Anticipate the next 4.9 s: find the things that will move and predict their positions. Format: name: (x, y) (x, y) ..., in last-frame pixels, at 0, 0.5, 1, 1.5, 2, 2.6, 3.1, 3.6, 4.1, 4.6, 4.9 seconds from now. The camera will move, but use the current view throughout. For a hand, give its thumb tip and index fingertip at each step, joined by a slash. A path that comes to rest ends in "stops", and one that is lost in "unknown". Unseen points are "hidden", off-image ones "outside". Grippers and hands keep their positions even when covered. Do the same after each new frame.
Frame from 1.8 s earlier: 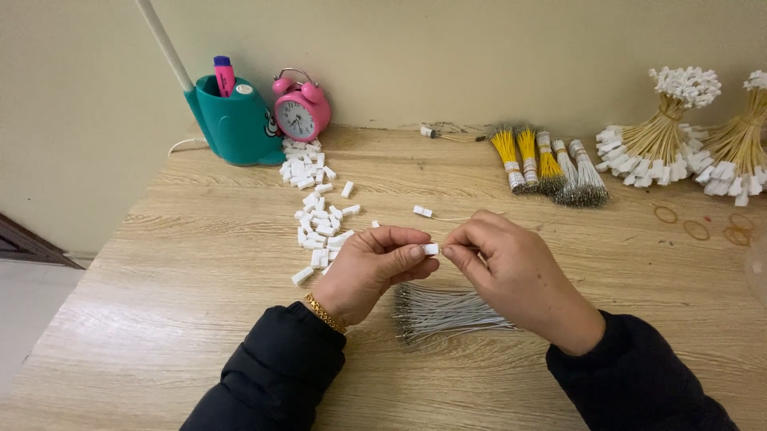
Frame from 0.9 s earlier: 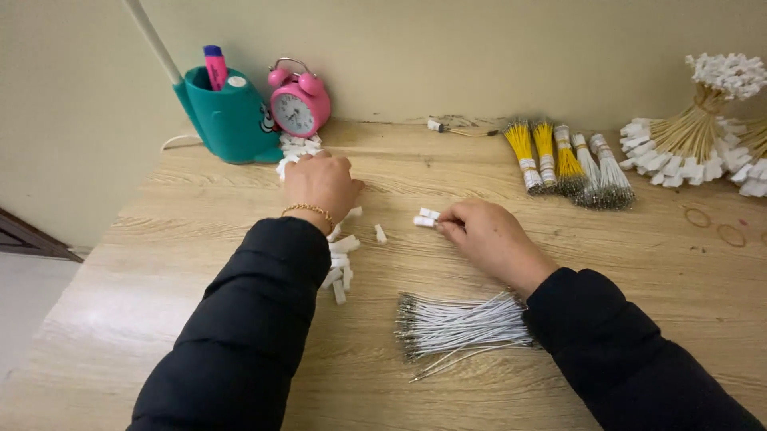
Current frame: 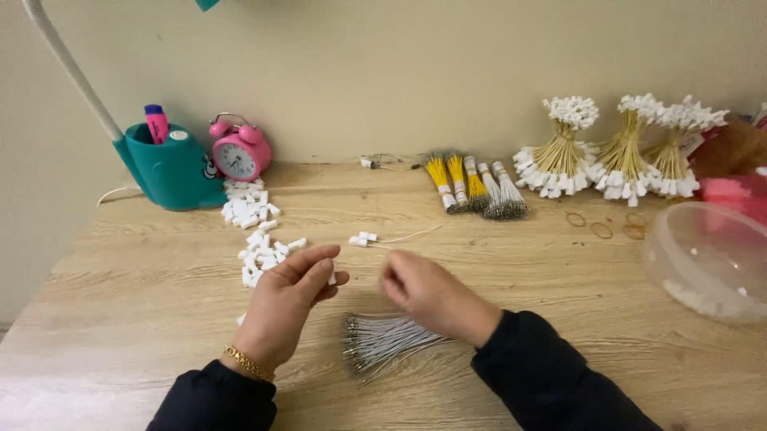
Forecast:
white plastic connector: (332, 277) (342, 274) (345, 270) (349, 271) (354, 269) (355, 274) (350, 260) (356, 253) stops
white plastic connector: hidden hidden hidden hidden hidden hidden hidden hidden (330, 250) (342, 272) (349, 270)
thin white wire: hidden (388, 269) (385, 276) (383, 275) (382, 272) (378, 275) (373, 260) (381, 255) (406, 259) (406, 259) hidden
left hand: (330, 263)/(340, 251) (336, 271)/(346, 256) (342, 272)/(340, 261) (348, 277)/(343, 266) (349, 273)/(346, 264) (353, 272)/(351, 266) (337, 254)/(335, 240) (302, 237)/(304, 237) (334, 258)/(334, 242) (340, 272)/(341, 257) (345, 273)/(349, 257)
right hand: (385, 285)/(388, 294) (384, 269)/(384, 274) (384, 281)/(383, 281) (379, 278)/(380, 280) (378, 278)/(375, 274) (380, 271)/(379, 276) (375, 263)/(376, 265) (382, 273)/(380, 264) (381, 318)/(392, 321) (394, 302)/(402, 303) (395, 273)/(390, 273)

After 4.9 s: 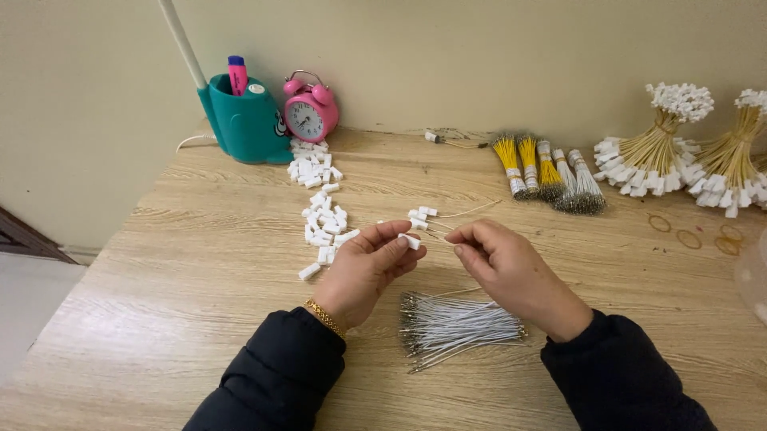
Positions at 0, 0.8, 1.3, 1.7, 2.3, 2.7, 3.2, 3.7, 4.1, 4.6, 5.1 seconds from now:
white plastic connector: (409, 241) (415, 240) (419, 243) (418, 240) (419, 240) (421, 242) (420, 241) (419, 241) (422, 243) (425, 248) (418, 230)
left hand: (405, 242)/(409, 228) (412, 241)/(416, 227) (414, 243)/(418, 230) (413, 240)/(415, 230) (412, 240)/(415, 228) (413, 240)/(417, 231) (410, 240)/(414, 231) (412, 242)/(416, 230) (414, 245)/(417, 233) (417, 248)/(418, 236) (365, 228)/(366, 210)
right hand: (459, 249)/(452, 249) (449, 240)/(447, 250) (447, 244)/(447, 257) (451, 245)/(444, 248) (450, 246)/(450, 244) (447, 245)/(449, 250) (449, 243)/(451, 244) (449, 243)/(454, 245) (446, 246)/(452, 251) (439, 249)/(441, 251) (441, 233)/(440, 227)

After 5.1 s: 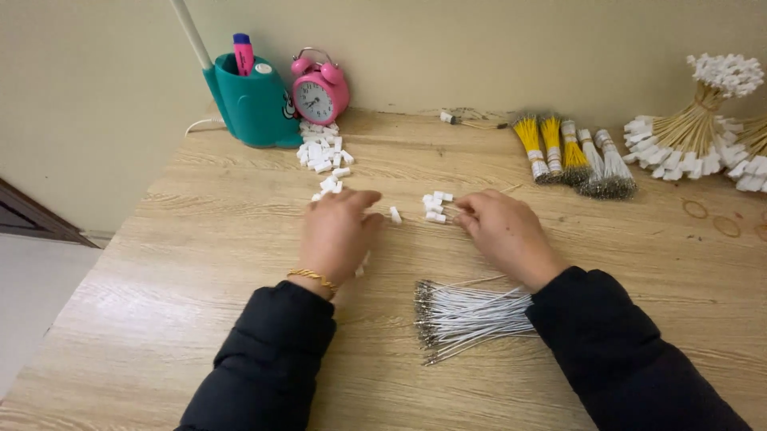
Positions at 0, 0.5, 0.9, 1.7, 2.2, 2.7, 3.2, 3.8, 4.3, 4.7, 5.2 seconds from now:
white plastic connector: (394, 214) (406, 233) (416, 248) (423, 239) (424, 237) (425, 236) (426, 238) (435, 245) (443, 251) (434, 243) (435, 244)
thin white wire: (454, 220) (487, 228) (487, 228) hidden hidden hidden hidden hidden hidden hidden hidden
left hand: (379, 215)/(379, 197) (402, 222)/(401, 216) (412, 230)/(416, 233) (409, 229)/(423, 229) (409, 230)/(423, 231) (408, 229)/(421, 230) (410, 229)/(422, 228) (420, 234)/(426, 235) (431, 240)/(434, 241) (421, 234)/(426, 235) (423, 236)/(426, 237)
right hand: (459, 221)/(458, 214) (450, 289)/(462, 287) (456, 283)/(461, 282) (456, 250)/(455, 254) (463, 245)/(455, 245) (461, 243)/(459, 250) (462, 245)/(462, 254) (460, 245)/(455, 252) (459, 244)/(454, 250) (453, 246)/(451, 251) (452, 246)/(449, 253)

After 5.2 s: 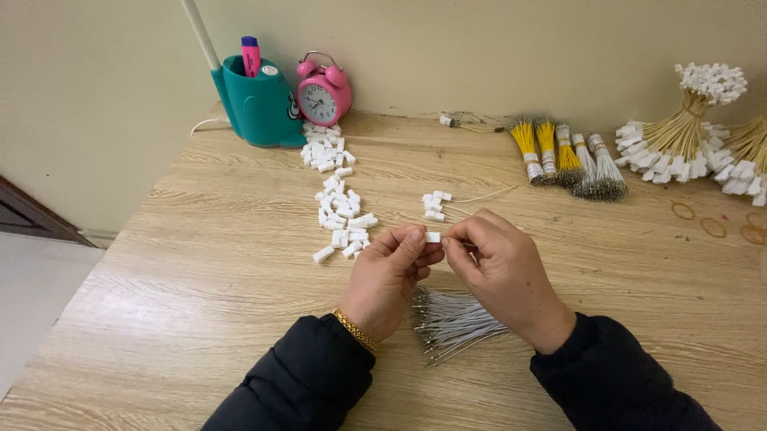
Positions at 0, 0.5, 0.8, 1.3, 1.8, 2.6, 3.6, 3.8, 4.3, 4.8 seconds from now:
white plastic connector: (433, 237) (441, 201) hidden hidden hidden hidden hidden hidden hidden hidden
white plastic connector: hidden hidden hidden hidden (427, 232) (440, 237) (440, 230) (443, 209) hidden hidden
thin white wire: (459, 243) (457, 205) hidden hidden hidden hidden hidden hidden hidden hidden
thin white wire: hidden hidden hidden hidden (465, 244) (465, 240) (457, 232) (459, 211) hidden hidden
left hand: (421, 230)/(423, 232) (360, 220)/(358, 200) (367, 226)/(365, 217) (403, 218)/(407, 209) (418, 223)/(429, 211) (429, 225)/(429, 236) (423, 222)/(419, 220) (364, 210)/(360, 196) (383, 243)/(370, 231) (373, 248)/(379, 240)
right hand: (448, 239)/(446, 245) (457, 206)/(457, 204) (444, 287)/(447, 278) (461, 267)/(457, 270) (467, 243)/(460, 245) (470, 237)/(468, 242) (456, 232)/(459, 238) (460, 210)/(461, 210) (455, 311)/(466, 301) (470, 275)/(466, 281)

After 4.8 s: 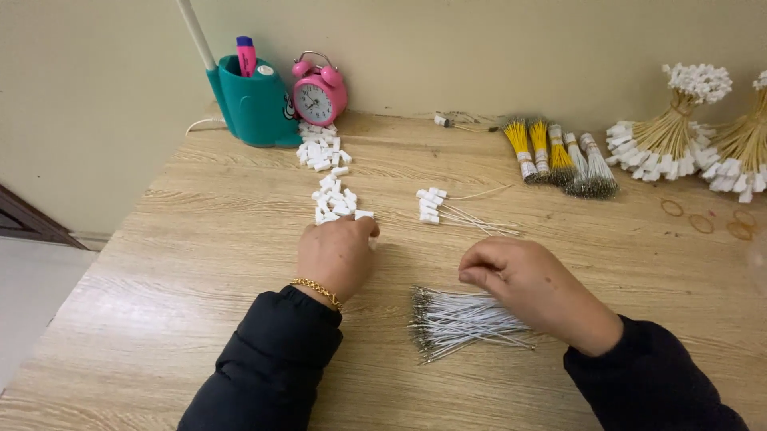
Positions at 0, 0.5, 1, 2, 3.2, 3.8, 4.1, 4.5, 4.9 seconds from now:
white plastic connector: hidden (403, 206) (430, 221) (432, 222) (434, 222) (439, 227) (430, 216) hidden hidden
white plastic connector: hidden hidden hidden hidden (349, 239) (349, 239) (349, 239) (349, 239) (364, 264)
thin white wire: hidden (460, 231) (461, 232) (461, 228) (462, 224) (458, 230) (446, 217) hidden hidden
left hand: (367, 246)/(373, 238) (412, 213)/(413, 195) (420, 216)/(418, 209) (415, 215)/(418, 212) (420, 218)/(417, 212) (427, 219)/(426, 218) (406, 214)/(402, 200) (350, 273)/(365, 254) (363, 269)/(367, 261)
right hand: (463, 271)/(459, 277) (463, 235)/(457, 232) (467, 235)/(468, 236) (466, 231)/(464, 230) (467, 227)/(467, 228) (458, 226)/(458, 235) (448, 217)/(448, 220) (451, 264)/(445, 252) (447, 293)/(458, 297)

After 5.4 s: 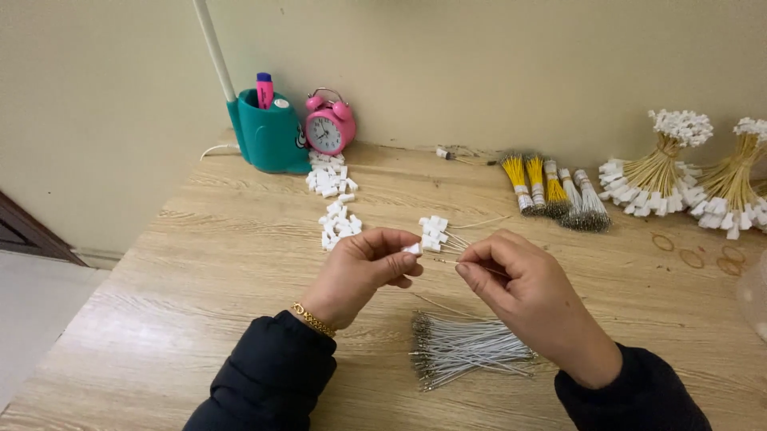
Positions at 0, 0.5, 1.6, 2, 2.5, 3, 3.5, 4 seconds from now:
white plastic connector: (412, 249) (422, 258) (430, 265) (438, 268) (430, 266) hidden hidden hidden
white plastic connector: (326, 275) (326, 275) (326, 275) (326, 275) (326, 275) (331, 261) (336, 250) (397, 245)
left hand: (413, 259)/(416, 245) (420, 267)/(426, 252) (428, 272)/(434, 260) (433, 275)/(437, 262) (422, 269)/(426, 254) (333, 283)/(317, 266) (345, 260)/(346, 246) (393, 242)/(396, 237)
right hand: (462, 268)/(461, 273) (464, 270)/(465, 273) (458, 272)/(461, 275) (457, 272)/(459, 277) (448, 273)/(447, 273) (455, 283)/(451, 274) (441, 306)/(453, 312) (467, 266)/(462, 265)

